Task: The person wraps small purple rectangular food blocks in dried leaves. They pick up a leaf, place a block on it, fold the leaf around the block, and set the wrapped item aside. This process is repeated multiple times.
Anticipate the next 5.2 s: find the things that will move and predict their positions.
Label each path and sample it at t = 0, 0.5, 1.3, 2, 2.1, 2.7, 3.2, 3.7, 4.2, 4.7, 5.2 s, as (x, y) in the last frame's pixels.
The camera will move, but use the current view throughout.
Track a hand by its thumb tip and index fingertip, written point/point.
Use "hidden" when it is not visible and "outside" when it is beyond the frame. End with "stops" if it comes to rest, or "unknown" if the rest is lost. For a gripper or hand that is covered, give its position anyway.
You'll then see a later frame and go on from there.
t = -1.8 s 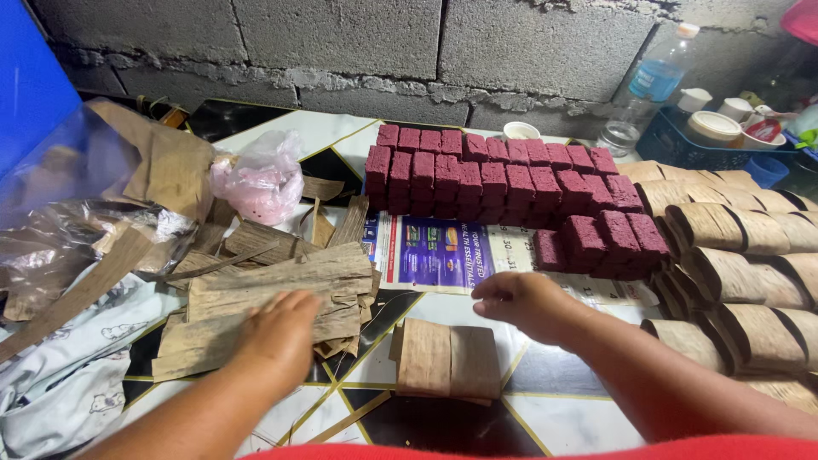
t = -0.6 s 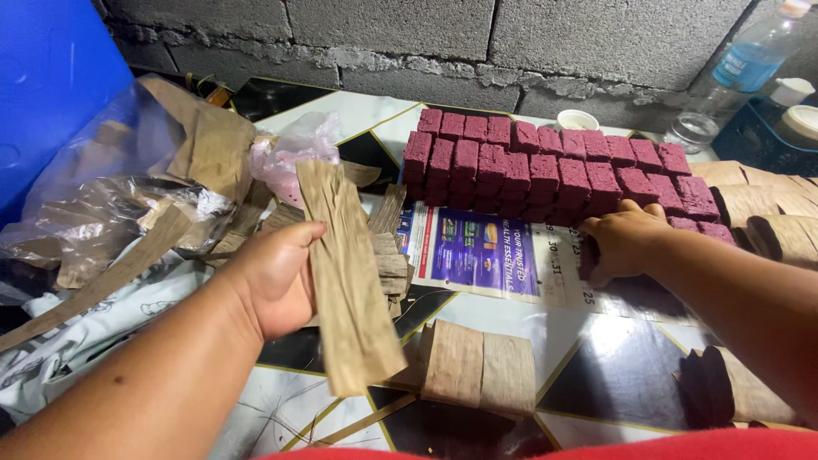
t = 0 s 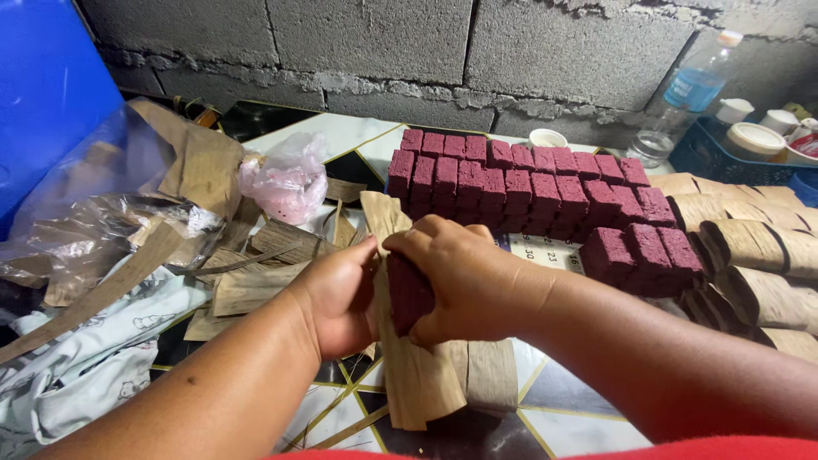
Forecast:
wrinkled dried leaf wrapper: (406, 313) (373, 285) (406, 254) (419, 310) (432, 297) (449, 358) (455, 362) stops
long dried leaf wrapper: (262, 289) (262, 289) (262, 289) (262, 289) (262, 289) (262, 289) (262, 289) (374, 226) (407, 268) (432, 285) (414, 277)
purple food block: (409, 293) (363, 260) (407, 248) hidden hidden hidden hidden hidden hidden hidden hidden
purple food block: (608, 249) (608, 249) (608, 249) (608, 249) (608, 249) (608, 249) (608, 249) (595, 250) (598, 248) (463, 256) (409, 252)
left hand: (380, 233)/(432, 251) (304, 201)/(384, 225) (412, 262)/(427, 243) (417, 281)/(424, 249) (412, 265)/(432, 253) (348, 329)/(348, 311) (289, 319)/(313, 282) (340, 257)/(345, 246) (384, 256)/(400, 240) (399, 228)/(443, 253) (345, 189)/(425, 220)
right hand: (420, 344)/(385, 244) (454, 389)/(397, 249) (424, 274)/(432, 207) (436, 323)/(418, 281) (439, 343)/(421, 280) (451, 328)/(448, 322) (477, 295)/(476, 274) (605, 281)/(590, 220) (607, 278)/(587, 219) (458, 312)/(430, 206) (464, 374)/(422, 210)

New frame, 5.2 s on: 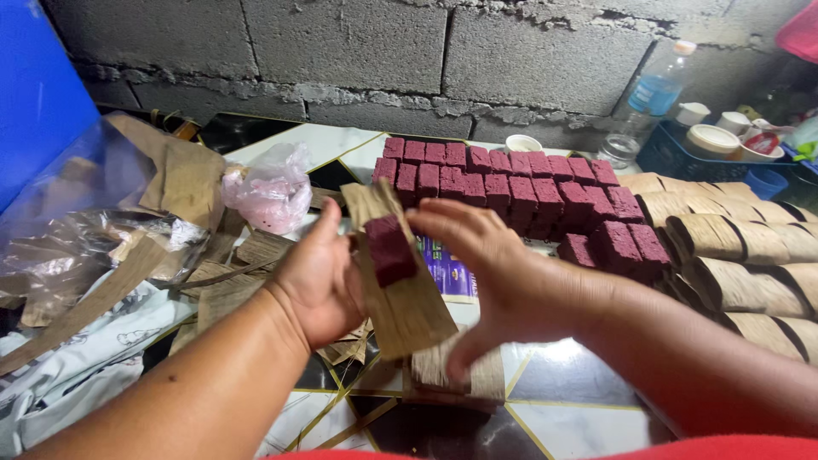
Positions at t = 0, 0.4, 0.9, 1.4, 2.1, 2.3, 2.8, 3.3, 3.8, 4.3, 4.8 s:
long dried leaf wrapper: (396, 275) (410, 241) (442, 275) (457, 306) (524, 385) stops
smooth dried leaf wrapper: (234, 303) (234, 303) (234, 303) (234, 303) (234, 303) (234, 303) (234, 303) (381, 223) (438, 272) (440, 284) (421, 283)
purple food block: (390, 249) (412, 240) hidden hidden hidden hidden hidden hidden hidden hidden hidden
purple food block: (576, 250) (576, 250) (576, 250) (576, 250) (576, 250) (576, 250) (576, 250) (569, 250) (568, 251) (496, 222) (419, 255)
left hand: (329, 195)/(408, 224) (361, 190)/(461, 236) (443, 297)/(454, 252) (427, 279)/(447, 265) (438, 412)/(453, 327) (435, 410)/(447, 326) (301, 321)/(290, 281) (346, 250)/(350, 242) (411, 263)/(430, 260) (404, 238)/(446, 256) (358, 201)/(431, 224)
right hand: (448, 370)/(404, 213) (431, 269)/(440, 247) (452, 210)/(440, 184) (458, 352)/(440, 292) (519, 361)/(512, 357) (509, 361)/(503, 354) (536, 292)/(536, 270) (587, 288)/(568, 229) (591, 290)/(561, 233) (485, 288)/(462, 204) (447, 355)/(421, 201)

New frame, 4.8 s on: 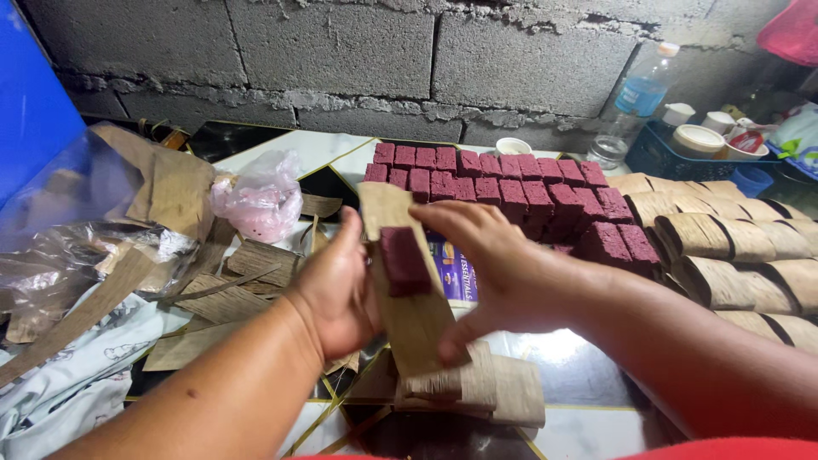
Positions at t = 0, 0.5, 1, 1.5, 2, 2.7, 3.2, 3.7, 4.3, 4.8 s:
smooth dried leaf wrapper: (409, 287) (414, 246) (453, 284) (439, 308) (520, 338) (517, 391) stops
tan dried leaf wrapper: (198, 345) (198, 345) (198, 345) (198, 345) (198, 345) (198, 345) (231, 340) (302, 290) (353, 292) (385, 298)
purple food block: (404, 259) (415, 233) hidden hidden hidden hidden hidden hidden hidden hidden
purple food block: hidden hidden hidden (566, 262) (566, 262) (566, 262) (566, 262) (558, 263) (556, 263) (491, 253)
left hand: (347, 206)/(421, 227) (380, 221)/(445, 240) (444, 292)/(461, 268) (419, 277)/(435, 256) (454, 377)/(437, 296) (421, 400)/(423, 319) (255, 345)/(280, 315) (288, 246)/(286, 243) (332, 258)/(356, 273) (366, 279)/(387, 274)
right hand: (439, 360)/(409, 205) (439, 275)/(446, 246) (459, 215)/(447, 195) (451, 336)/(441, 300) (526, 319)/(514, 303) (510, 360)/(506, 350) (507, 324)/(506, 311) (566, 292)/(550, 255) (585, 292)/(552, 248) (500, 293)/(483, 228)

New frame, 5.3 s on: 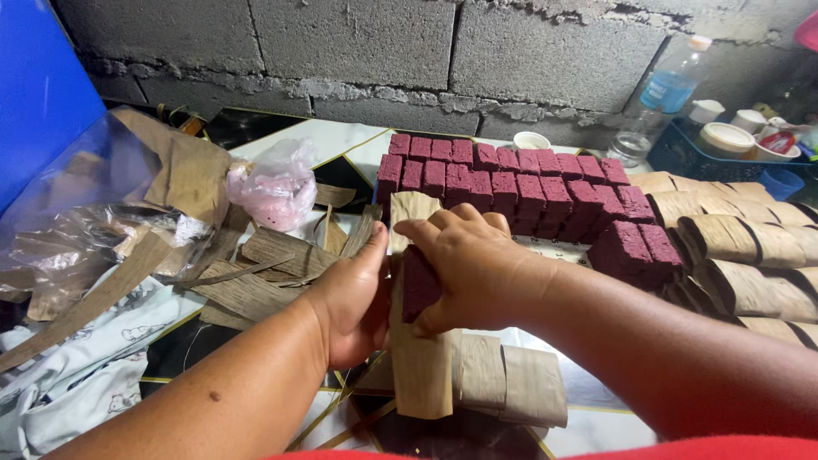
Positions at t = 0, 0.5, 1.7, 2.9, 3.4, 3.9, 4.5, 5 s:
tan dried leaf wrapper: (419, 313) (391, 248) (431, 306) (480, 361) stops
ribbed dried leaf wrapper: (249, 293) (249, 293) (249, 293) (249, 293) (249, 293) (330, 263) (467, 264) (544, 270)
purple food block: (419, 284) (397, 250) hidden hidden hidden hidden hidden hidden
left hand: (376, 224)/(439, 264) (333, 191)/(417, 220) (432, 289)/(443, 267) (424, 409)/(428, 319) (266, 332)/(294, 293) (307, 274)/(320, 270) (410, 250)/(427, 248) (434, 263)/(449, 259)
right hand: (425, 335)/(399, 220) (434, 314)/(426, 284) (450, 311)/(433, 290) (475, 335)/(473, 327) (495, 305)/(494, 295) (540, 278)/(545, 261) (628, 277)/(617, 212) (622, 272)/(610, 211)

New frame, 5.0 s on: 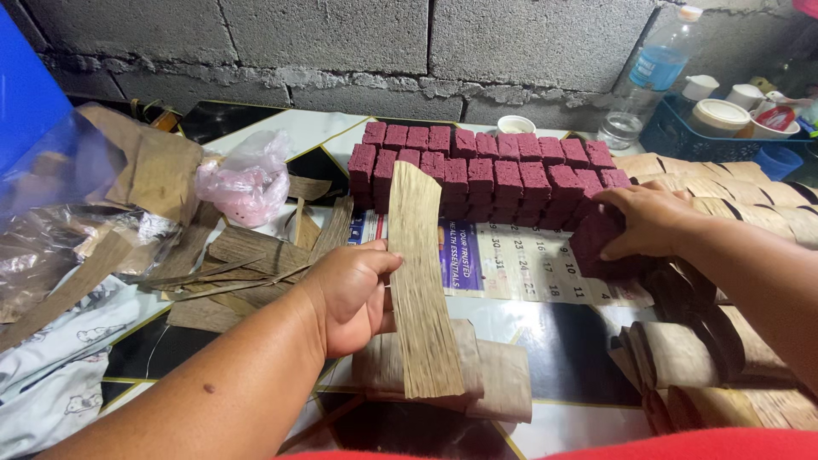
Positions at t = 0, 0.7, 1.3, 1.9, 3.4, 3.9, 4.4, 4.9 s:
ribbed dried leaf wrapper: (421, 281) (422, 307) (389, 281) (347, 243) (516, 385) (501, 377) (507, 374) (507, 374)
purple food block: (598, 233) (420, 274) (376, 248) (359, 232) hidden hidden hidden hidden
broad brown dried leaf: (332, 234) (332, 234) (332, 234) (332, 234) (332, 234) (332, 234) (332, 234) (295, 261)
left hand: (397, 258)/(415, 253) (384, 211)/(438, 246) (339, 183)/(411, 208) (393, 248)/(399, 229) (430, 418)/(448, 317) (453, 409)/(458, 306) (326, 337)/(293, 294) (313, 322)/(306, 322)
right hand: (605, 261)/(595, 197) (432, 328)/(418, 201) (463, 396)/(399, 277) (415, 260)/(437, 228) (521, 360)/(512, 349) (497, 348)/(499, 328) (508, 302)/(517, 293) (496, 291)/(503, 285)

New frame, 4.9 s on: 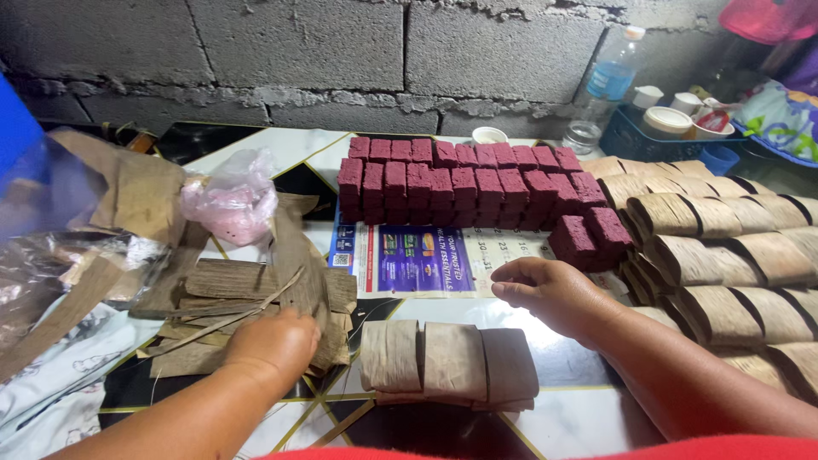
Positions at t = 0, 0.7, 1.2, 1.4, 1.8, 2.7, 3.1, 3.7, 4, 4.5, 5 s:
broad brown dried leaf: (298, 271) (224, 345) (270, 432) stops
thin dried leaf strip: (230, 319) (230, 319) (230, 319) (230, 319) (202, 331) (173, 411) (129, 396) stops
clear plastic bag of dried leaves: (79, 233) (79, 233) (79, 233) (79, 233) (79, 233) (79, 233) outside outside outside outside outside
left hand: (313, 332)/(305, 334) (137, 331)/(158, 322) (185, 339)/(204, 297) (187, 338)/(209, 298) (187, 364)/(223, 358) (180, 365)/(199, 339) (23, 338)/outside (100, 290)/(112, 242) (126, 280)/(150, 222) (85, 285)/(109, 279) (150, 254)/(141, 254)
right hand: (491, 288)/(495, 283) (440, 269)/(439, 265) (349, 305)/(351, 286) (314, 327)/(319, 303) (298, 333)/(303, 310) (310, 359)/(310, 330) (298, 347)/(302, 320) (190, 344)/(208, 318) (135, 342)/(127, 283) (125, 292)/(158, 233) (115, 285)/(145, 231)

